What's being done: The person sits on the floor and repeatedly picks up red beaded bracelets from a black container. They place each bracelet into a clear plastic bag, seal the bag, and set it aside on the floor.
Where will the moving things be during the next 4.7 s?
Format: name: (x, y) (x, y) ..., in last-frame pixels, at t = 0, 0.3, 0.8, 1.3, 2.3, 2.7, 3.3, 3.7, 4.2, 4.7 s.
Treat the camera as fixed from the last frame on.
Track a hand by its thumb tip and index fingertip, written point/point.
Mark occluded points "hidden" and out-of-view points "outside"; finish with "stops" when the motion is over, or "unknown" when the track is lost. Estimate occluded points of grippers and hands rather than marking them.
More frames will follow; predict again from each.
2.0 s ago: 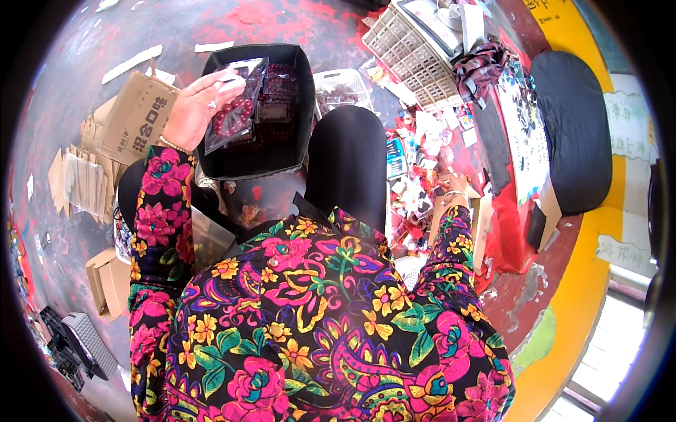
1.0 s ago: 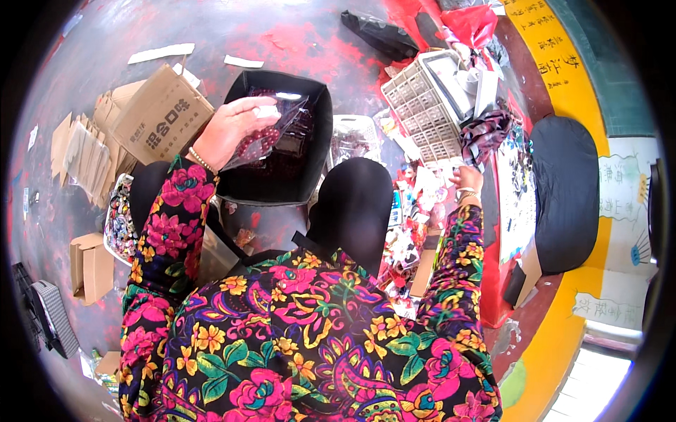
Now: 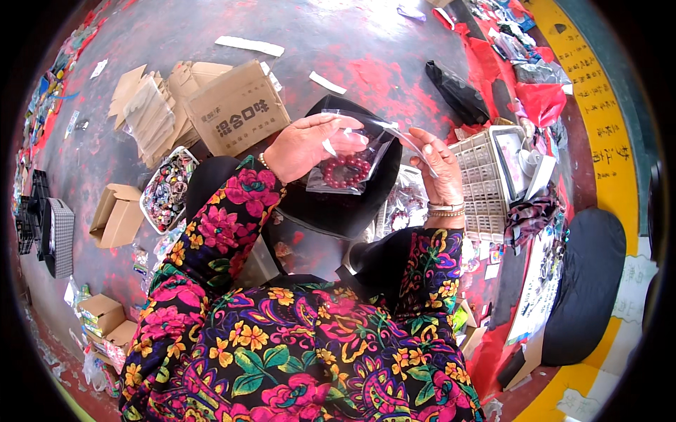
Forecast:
clear plastic bag with red beaded bracelet: (346, 160) (347, 156) (348, 158) (347, 163) (356, 163) (360, 164) (361, 161) (358, 153) stops
empty clear plastic bag: (412, 148) (467, 149) hidden hidden hidden hidden hidden hidden hidden hidden
left hand: (336, 120)/(358, 127) (337, 117)/(358, 125) (335, 118)/(357, 126) (343, 129)/(359, 127) (343, 128)/(360, 125) (339, 124)/(356, 123) (342, 130)/(350, 132) (344, 130)/(354, 114) (344, 128)/(351, 122) (344, 134)/(352, 127)
right hand: (425, 146)/(415, 131) (482, 168)/(482, 159) (440, 145)/(433, 135) (388, 147)/(384, 146) (399, 148)/(395, 139) (402, 149)/(397, 142) (406, 145)/(402, 145) (410, 141)/(402, 139) (397, 142)/(394, 138) (399, 141)/(396, 140)

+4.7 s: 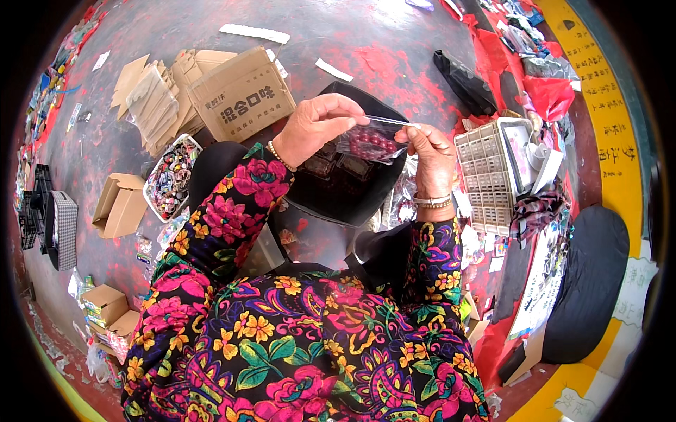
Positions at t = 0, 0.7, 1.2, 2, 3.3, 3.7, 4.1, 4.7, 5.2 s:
clear plastic bag with red beaded bracelet: (370, 141) (363, 158) (400, 145) (358, 141) (351, 122) (355, 131) (367, 127) (366, 129) (364, 141)
left hand: (354, 121)/(363, 115) (362, 145)/(362, 141) (345, 110)/(352, 112) (360, 127)/(364, 126) (323, 88)/(334, 93) (321, 84)/(342, 92) (347, 112)/(356, 117) (346, 121)/(359, 122) (345, 127)/(346, 129)
right hand: (410, 130)/(407, 129) (375, 146)/(377, 144) (448, 137)/(444, 136) (405, 134)/(403, 127) (435, 131)/(430, 121) (375, 146)/(366, 137) (391, 126)/(380, 130) (395, 132)/(387, 134) (391, 130)/(386, 140)

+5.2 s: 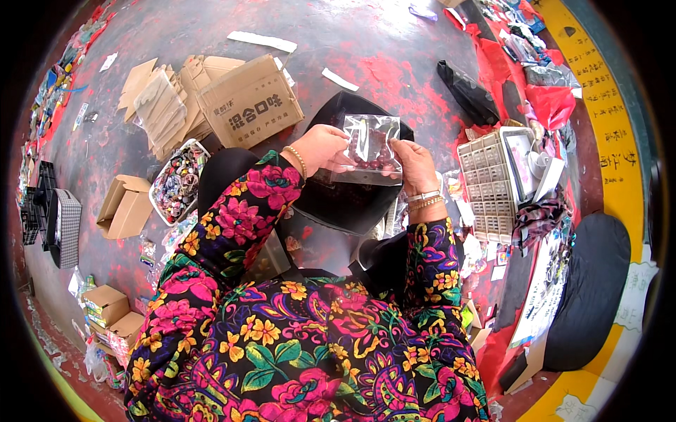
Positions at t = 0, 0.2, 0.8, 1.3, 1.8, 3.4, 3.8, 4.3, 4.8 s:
clear plastic bag with red beaded bracelet: (369, 150) (363, 147) (367, 146) (386, 130) (366, 137) (365, 154) (363, 152) stops
left hand: (351, 136)/(351, 137) (346, 131)/(350, 134) (345, 128)/(350, 122) (355, 121)/(358, 99) (346, 108)/(360, 114) (357, 125)/(367, 132) (356, 122)/(366, 131) (355, 117)/(367, 123) (352, 116)/(367, 123)
right hand: (395, 139)/(390, 148) (394, 139)/(388, 149) (394, 140)/(390, 150) (414, 139)/(410, 146) (396, 143)/(389, 135) (393, 135)/(389, 132) stops

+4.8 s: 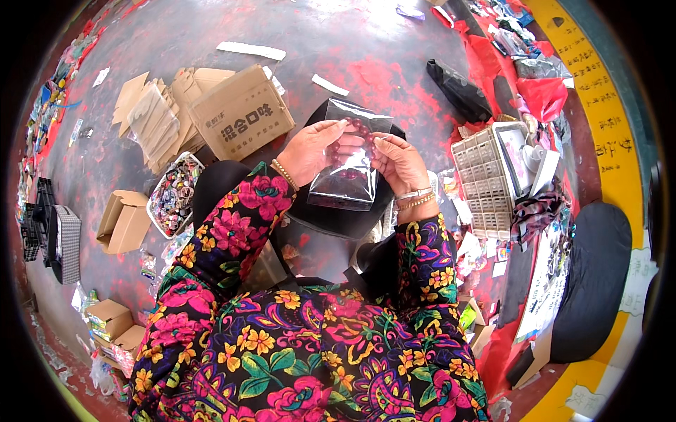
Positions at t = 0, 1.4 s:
clear plastic bag with red beaded bracelet: (350, 154) (366, 149)
left hand: (338, 123)/(354, 129) (357, 152)/(360, 154)
right hand: (378, 139)/(375, 136) (404, 122)/(383, 118)

